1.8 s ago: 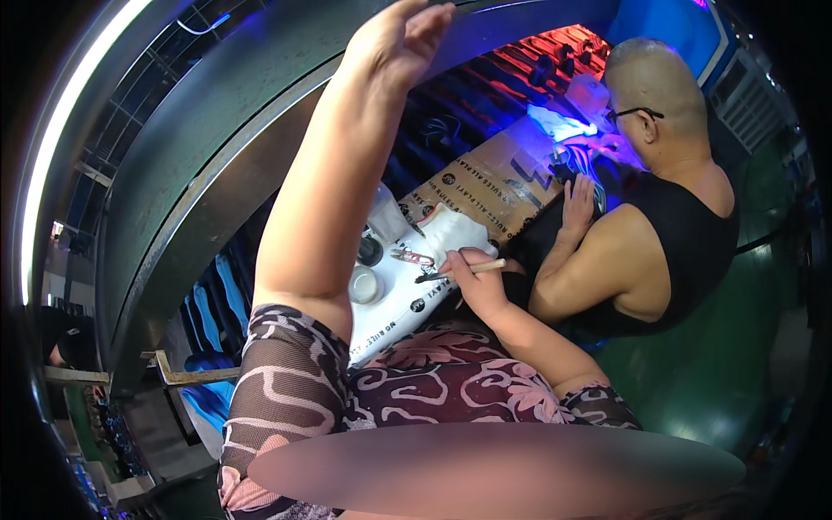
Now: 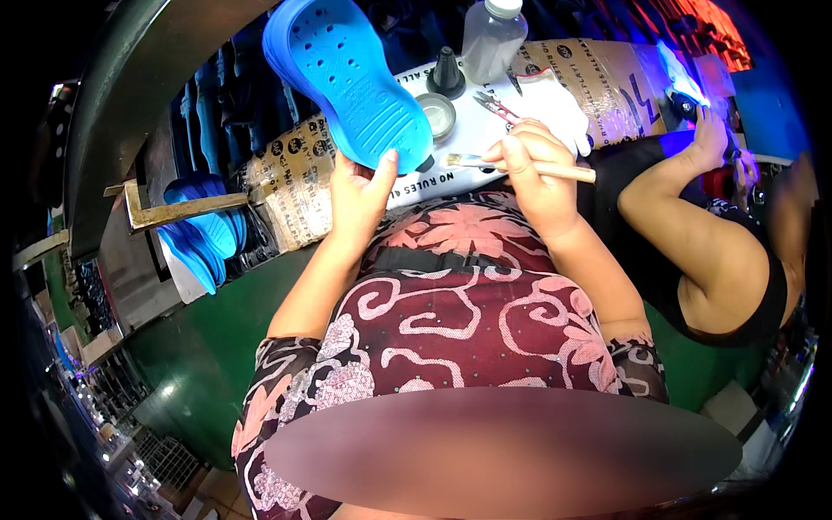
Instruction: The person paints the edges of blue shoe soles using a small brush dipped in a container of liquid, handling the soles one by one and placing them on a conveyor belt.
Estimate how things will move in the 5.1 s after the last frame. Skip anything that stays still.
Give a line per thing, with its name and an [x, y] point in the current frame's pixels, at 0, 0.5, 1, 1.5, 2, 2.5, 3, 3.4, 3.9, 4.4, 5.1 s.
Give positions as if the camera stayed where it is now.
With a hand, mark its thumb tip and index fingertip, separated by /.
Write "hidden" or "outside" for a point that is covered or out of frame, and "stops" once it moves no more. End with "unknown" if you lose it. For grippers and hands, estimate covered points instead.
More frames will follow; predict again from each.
small wooden-handled brush: [523, 166] [518, 169] [519, 171] [509, 178] [510, 175] [562, 165] [569, 167] [566, 172] [533, 146] [508, 143] [503, 151]
blue shoe sole: [348, 81] [362, 86] [363, 93] [368, 97] [416, 99] [298, 54] outside hidden hidden hidden hidden
blue shoe sole: [224, 212] [224, 212] [224, 212] [224, 212] [224, 212] [224, 212] [224, 212] [224, 212] [224, 212] [215, 214] [299, 226]
left hand: [396, 152]/[374, 126] [409, 156]/[390, 132] [413, 157]/[399, 138] [418, 157]/[406, 140] [426, 160]/[411, 131] [383, 143]/[358, 106] outside outside [259, 257]/[268, 259] [237, 236]/[240, 233] [310, 274]/[301, 250]
right hand: [506, 139]/[497, 159] [491, 146]/[495, 164] [489, 153]/[494, 164] [480, 162]/[488, 169] [483, 158]/[492, 167] [550, 134]/[534, 154] [558, 141]/[544, 156] [552, 147]/[539, 160] [529, 121]/[517, 142] [502, 116]/[493, 138] [495, 127]/[486, 150]

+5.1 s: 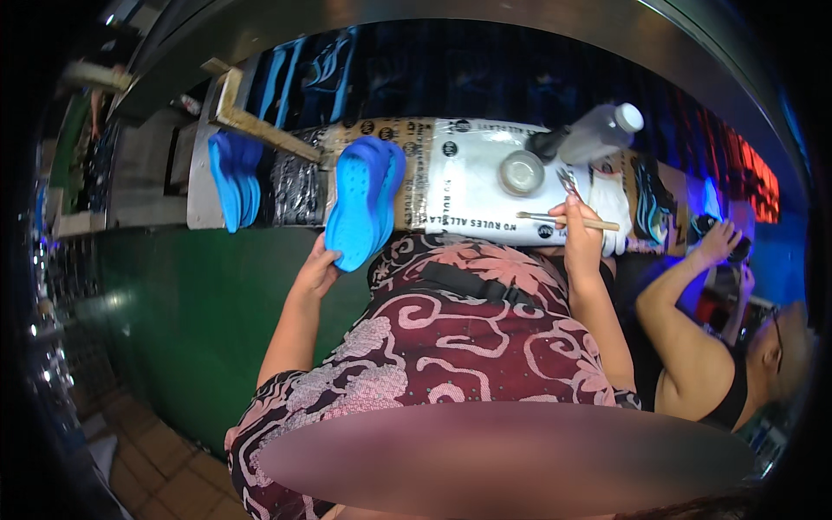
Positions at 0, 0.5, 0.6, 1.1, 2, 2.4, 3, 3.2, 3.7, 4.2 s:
small wooden-handled brush: [568, 220] [579, 232] [579, 231] [591, 232] [564, 234] [562, 237] [568, 240] [563, 245] [568, 243] [594, 247]
blue shoe sole: [355, 205] [395, 164] [394, 164] [407, 173] [505, 134] [499, 136] [492, 139] [488, 139] [479, 133] [489, 121]
blue shoe sole: [374, 208] [408, 169] [406, 169] [395, 166] stops
blue shoe sole: [389, 201] [424, 174] stops
left hand: [340, 254]/[339, 229] [380, 206]/[363, 179] [381, 204]/[369, 186] [387, 198]/[393, 187] [493, 198]/[485, 154] [492, 198]/[483, 156] [492, 200]/[488, 168] [494, 199]/[495, 171] [494, 195]/[486, 159] [496, 192]/[485, 152]
right hand: [571, 199]/[554, 214] [582, 212]/[563, 222] [584, 210]/[564, 220] [595, 212]/[576, 222] [557, 214]/[551, 225] [549, 221]/[553, 228] [557, 222]/[550, 229] [554, 226]/[546, 232] [558, 222]/[551, 230] [598, 225]/[578, 233]

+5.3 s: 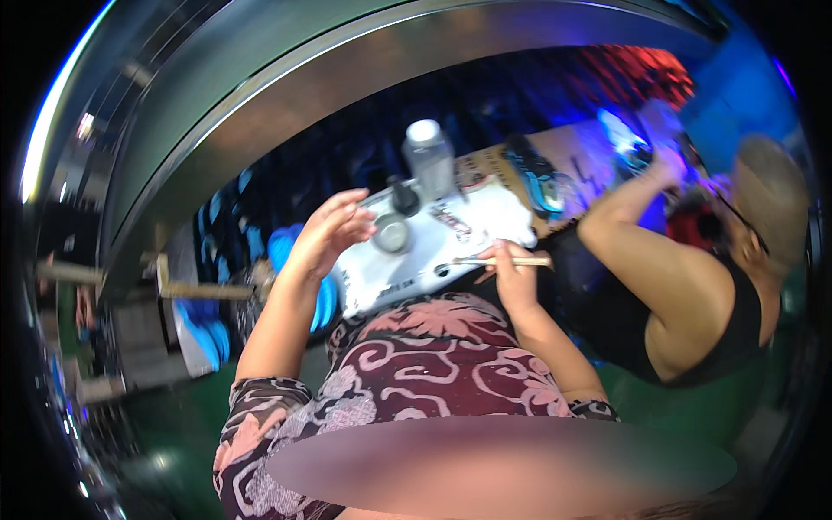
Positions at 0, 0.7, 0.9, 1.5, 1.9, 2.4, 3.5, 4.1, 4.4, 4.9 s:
small wooden-handled brush: [502, 261] [475, 251] [473, 254] [461, 255] [489, 252] [433, 222] [426, 269] [424, 269] [422, 273] [426, 277]
blue shoe sole: [199, 330] [206, 331] [208, 326] [275, 344] [269, 293] [270, 298] [328, 225] [332, 231] [332, 231] [355, 237]
blue shoe sole: hidden [216, 327] [217, 323] [276, 342] [278, 296] [271, 284] stops
blue shoe sole: hidden [223, 326] [225, 322] [281, 339] [287, 301] stops
left hand: [348, 208]/[361, 197] [219, 355]/[229, 353] [227, 348]/[228, 346] [280, 379]/[278, 359] [274, 330]/[269, 325] [263, 327]/[269, 317] [366, 268]/[336, 240] [366, 270]/[334, 243] [367, 272]/[341, 250] [372, 271]/[343, 250]
right hand: [497, 243]/[485, 257] [473, 232]/[467, 248] [467, 234]/[461, 251] [455, 236]/[451, 252] [486, 230]/[474, 246] [417, 218]/[422, 221] [408, 259]/[411, 266] [404, 256]/[412, 264] [402, 264]/[411, 269] [402, 265]/[415, 273]

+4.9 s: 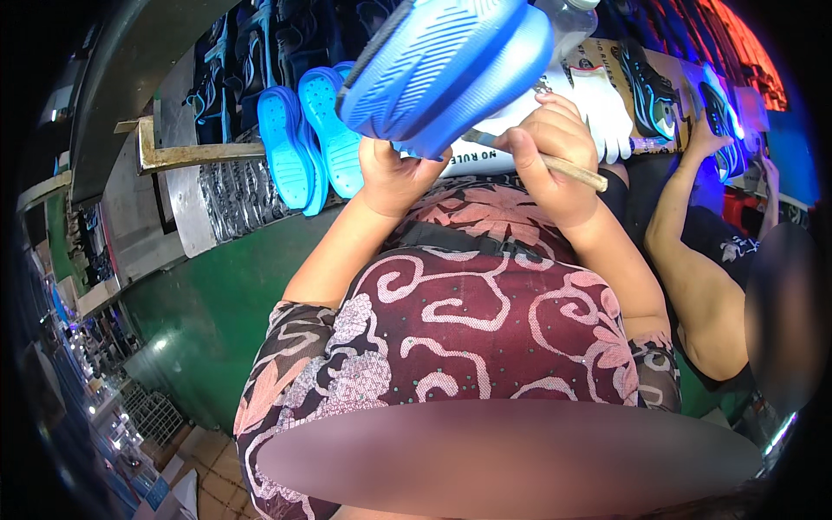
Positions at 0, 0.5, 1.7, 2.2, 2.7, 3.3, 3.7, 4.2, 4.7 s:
small wooden-handled brush: [536, 157] [583, 191] [561, 157] [595, 158] [573, 156] [547, 147] [549, 144] [554, 149] [562, 151]
blue shoe sole: [442, 75] [505, 103] [601, 106] stops
left hand: [441, 132]/[413, 95] [456, 138]/[438, 100] [623, 112]/[619, 132] [787, 244]/[777, 179] [576, 170]/[596, 147] [313, 153]/[299, 124] [313, 161]/[307, 151] [318, 156]/[307, 151] [313, 159]/[319, 153]
right hand: [507, 132]/[515, 146] [510, 136]/[521, 146] [551, 152]/[538, 158] [583, 134]/[561, 139] [573, 140]/[551, 145] [558, 129]/[535, 137] [560, 128]/[539, 135] [563, 134]/[542, 142] [569, 134]/[549, 142]

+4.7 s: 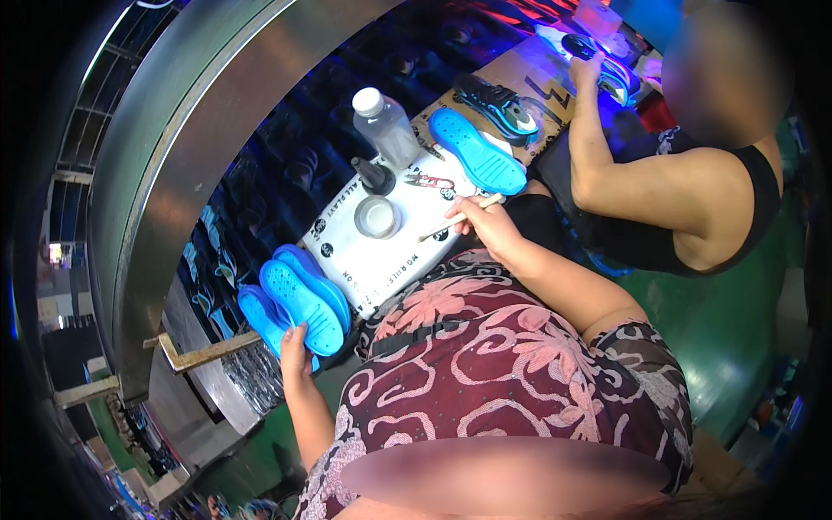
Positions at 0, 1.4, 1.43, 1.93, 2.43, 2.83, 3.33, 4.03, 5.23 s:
small wooden-handled brush: [462, 217] [409, 255] [410, 255] [417, 258] [412, 258] [441, 236] [452, 227] [461, 223] [440, 235]
blue shoe sole: [302, 305] [286, 253] [286, 255] [292, 270] [293, 280] [263, 278] [276, 132] hidden hidden
blue shoe sole: [263, 320] [263, 320] [263, 320] [263, 320] [263, 320] [263, 320] [263, 320] [263, 320] [249, 301]
left hand: [301, 325]/[304, 318] [357, 275]/[326, 253] [357, 275]/[326, 253] [355, 274]/[335, 253] [353, 273]/[335, 255] [346, 277]/[321, 260] [284, 229]/[315, 146] [267, 282]/[264, 274] [306, 309]/[294, 296]
right hand: [457, 201]/[448, 218] [394, 259]/[405, 255] [394, 260]/[405, 255] [400, 264]/[408, 258] [393, 260]/[405, 257] [429, 225]/[431, 236] [445, 212]/[441, 226] [451, 208]/[448, 226] [433, 213]/[428, 234]

